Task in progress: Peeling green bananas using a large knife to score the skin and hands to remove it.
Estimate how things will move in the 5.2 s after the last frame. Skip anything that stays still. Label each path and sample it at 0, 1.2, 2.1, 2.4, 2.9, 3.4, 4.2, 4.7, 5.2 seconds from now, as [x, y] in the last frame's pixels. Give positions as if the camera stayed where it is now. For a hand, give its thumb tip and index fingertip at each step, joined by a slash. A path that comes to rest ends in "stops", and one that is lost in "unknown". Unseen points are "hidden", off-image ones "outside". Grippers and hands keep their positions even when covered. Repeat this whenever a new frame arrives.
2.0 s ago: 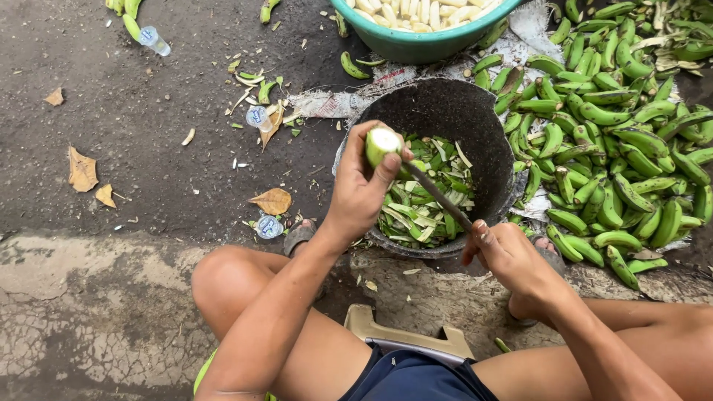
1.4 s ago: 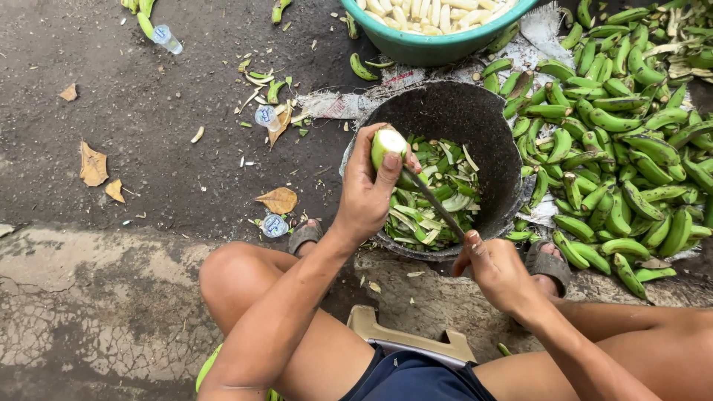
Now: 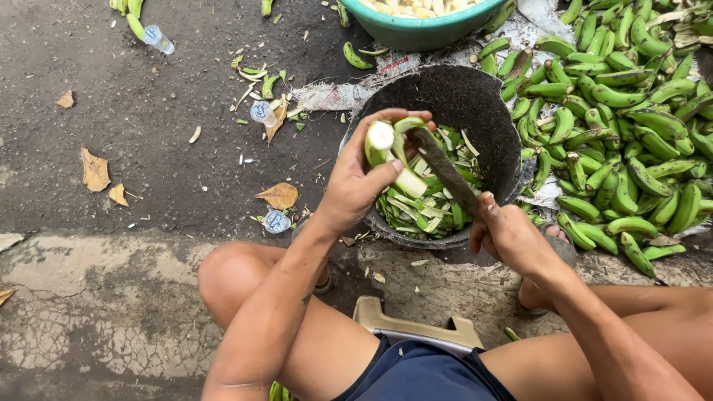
large cleaver knife: [448, 175] [437, 186] [431, 187] [447, 175] [480, 150] [483, 148] [431, 173] [475, 134] [470, 157]
green banana: [392, 159] [346, 129] [368, 134] [383, 146] [404, 158] [408, 153] [400, 174] [385, 173] [409, 157]
left hand: [409, 164]/[407, 113] [346, 112]/[340, 99] [380, 125]/[380, 110] [385, 122]/[385, 105] [424, 155]/[418, 140] [450, 164]/[417, 110] [376, 128]/[415, 132] [370, 121]/[394, 139] [364, 121]/[404, 115]
right hand: [485, 191]/[470, 253] [471, 211]/[501, 246] [462, 208]/[485, 246] [474, 195]/[449, 251] [449, 207]/[452, 210] [458, 205]/[458, 222] [460, 205]/[491, 232] [501, 163]/[484, 228] [502, 186]/[445, 220]

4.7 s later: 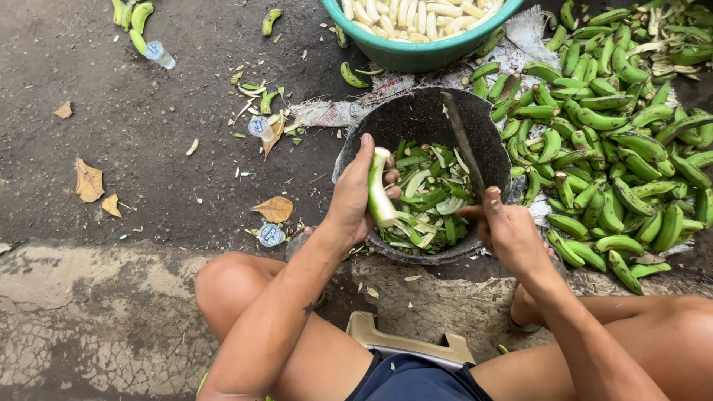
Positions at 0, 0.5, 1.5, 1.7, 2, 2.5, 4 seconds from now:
large cleaver knife: [467, 154] [462, 175] [433, 203] [432, 207] [428, 199] [432, 187] [435, 203]
green banana: [380, 189] [403, 174] [377, 164] [375, 173] [372, 168] [381, 163] [385, 161]
left hand: [366, 140]/[389, 157] [361, 140]/[398, 135] [401, 167]/[403, 151] [397, 178]/[399, 163] [387, 169]/[405, 158] [369, 152]/[397, 138] [405, 178]/[394, 144]
right hand: [491, 182]/[476, 244] [493, 204]/[438, 236] [466, 226]/[434, 263] [464, 231]/[438, 274] [456, 220]/[435, 256] [465, 210]/[443, 251] [467, 224]/[443, 267]

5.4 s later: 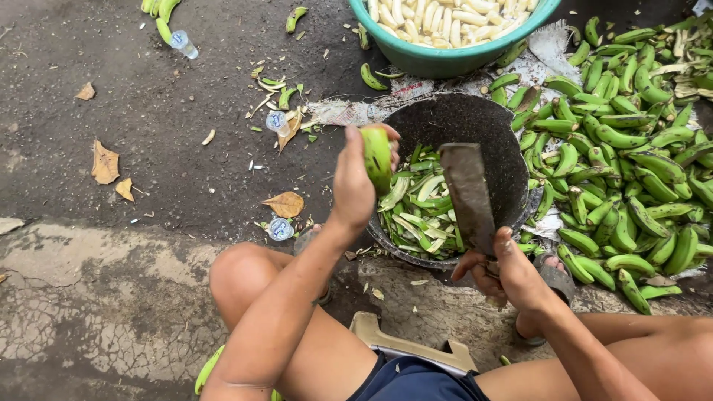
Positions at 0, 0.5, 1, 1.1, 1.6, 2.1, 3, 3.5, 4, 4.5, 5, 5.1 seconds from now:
large cleaver knife: [471, 205] [450, 222] [454, 220] [456, 221] [460, 228] [460, 215] [471, 160] [508, 151] [644, 116] [444, 202] [436, 213] [436, 214]
green banana: [377, 160] [397, 179] [406, 184] [405, 185] [413, 195] [410, 190] [464, 214] [446, 201] [403, 184] [391, 173] [393, 181] [392, 182]
left hand: [345, 130]/[398, 139] [381, 145]/[423, 174] [408, 149]/[433, 176] [407, 146]/[435, 173] [421, 167]/[414, 202] [418, 151]/[439, 187] [478, 184]/[486, 221] [444, 164]/[463, 208] [388, 126]/[422, 173] [356, 116]/[411, 150] [374, 115]/[417, 154] [373, 116]/[415, 160]
right hand: [502, 228]/[453, 274] [481, 241]/[450, 320] [487, 242]/[462, 302] [489, 240]/[469, 298] [491, 244]/[472, 320] [493, 230]/[476, 283] [457, 224]/[468, 223] [466, 216]/[474, 214] [528, 181]/[538, 194] [493, 218]/[441, 282] [476, 228]/[443, 299] [470, 231]/[445, 291]

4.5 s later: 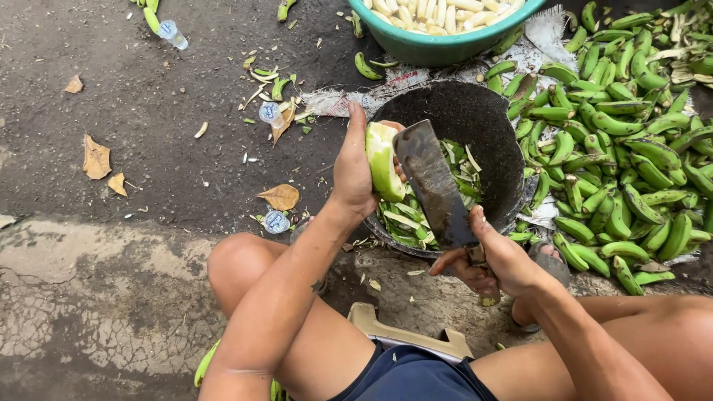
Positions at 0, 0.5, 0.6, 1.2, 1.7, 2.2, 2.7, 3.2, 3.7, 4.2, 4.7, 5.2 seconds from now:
large cleaver knife: [437, 192] [429, 204] [429, 205] [426, 201] [425, 203] [429, 204] [488, 135] [432, 171] [387, 217] [408, 198] [459, 137] [398, 218]
green banana: [382, 163] [384, 170] [383, 172] [384, 169] [387, 173] [393, 166] [420, 166] [409, 180] [411, 168] [427, 174] [418, 190] [416, 178]
left hand: [345, 104]/[402, 139] [363, 103]/[408, 143] [362, 104]/[406, 149] [379, 108]/[408, 144] [388, 117]/[413, 141] [369, 112]/[413, 133] [387, 118]/[426, 148] [400, 129]/[420, 142] [370, 128]/[410, 153] [397, 131]/[430, 170] [400, 146]/[432, 188] [391, 138]/[425, 178]
right hand: [486, 207]/[434, 272] [469, 217]/[437, 289] [463, 221]/[439, 281] [457, 214]/[439, 274] [463, 219]/[431, 295] [461, 219]/[423, 302] [433, 209]/[436, 193] [450, 205]/[475, 219] [423, 238]/[453, 235] [445, 225]/[479, 230] [490, 171]/[493, 219] [430, 236]/[471, 236]

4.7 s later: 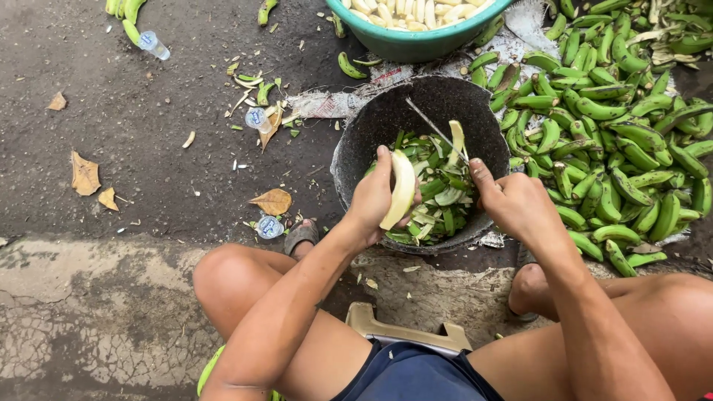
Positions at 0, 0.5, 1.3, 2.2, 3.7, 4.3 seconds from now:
large cleaver knife: [440, 134] [383, 218] [432, 142] [391, 198] [434, 163] [430, 176]
green banana: [401, 189] [399, 177] [404, 194] [397, 178] [390, 180] [400, 200]
left hand: [381, 146]/[415, 186] [371, 138]/[409, 176] [380, 157]/[417, 195] [377, 139]/[410, 177] [381, 146]/[411, 157] [404, 165]/[425, 144]
right hand: [473, 165]/[479, 213] [416, 234]/[457, 231] [466, 165]/[450, 221] [421, 221]/[459, 226] [472, 187]/[440, 242] [473, 191]/[438, 268]

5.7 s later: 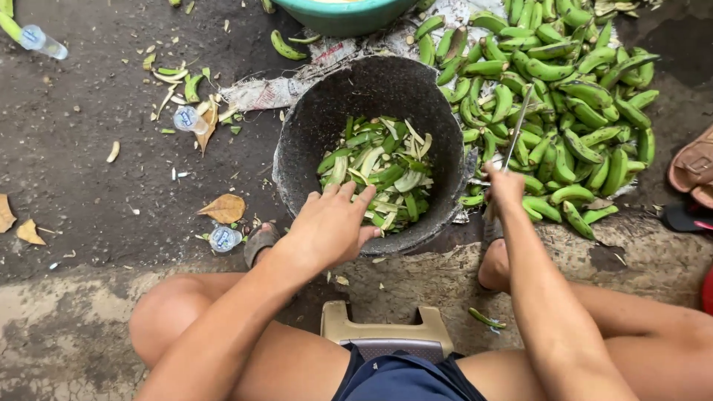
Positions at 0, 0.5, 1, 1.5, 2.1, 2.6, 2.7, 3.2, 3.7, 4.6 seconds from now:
large cleaver knife: [516, 134] [465, 68] [401, 97] [400, 109] [436, 82] [362, 216] [369, 211] [381, 227] [394, 165] [383, 228]
green banana: hidden hidden hidden hidden [363, 187] [373, 205] [380, 208] [399, 212] [372, 223] [392, 219]
left hand: [376, 230]/[369, 188] [372, 204]/[366, 177] [382, 226]/[380, 219] [374, 229]/[373, 226] [389, 218]/[377, 203] [392, 226]/[397, 215] [390, 233]/[389, 224] [401, 240]/[393, 226] [382, 227]/[375, 208] [393, 247]/[408, 235]
right hand: [485, 163]/[485, 173] [457, 110]/[462, 116] [442, 132]/[440, 142] [444, 148]/[441, 150] [429, 139]/[445, 179] [397, 236]/[433, 244] [404, 234]/[441, 241] [414, 246]/[446, 254] [436, 198]/[408, 237] [418, 249]/[438, 253]

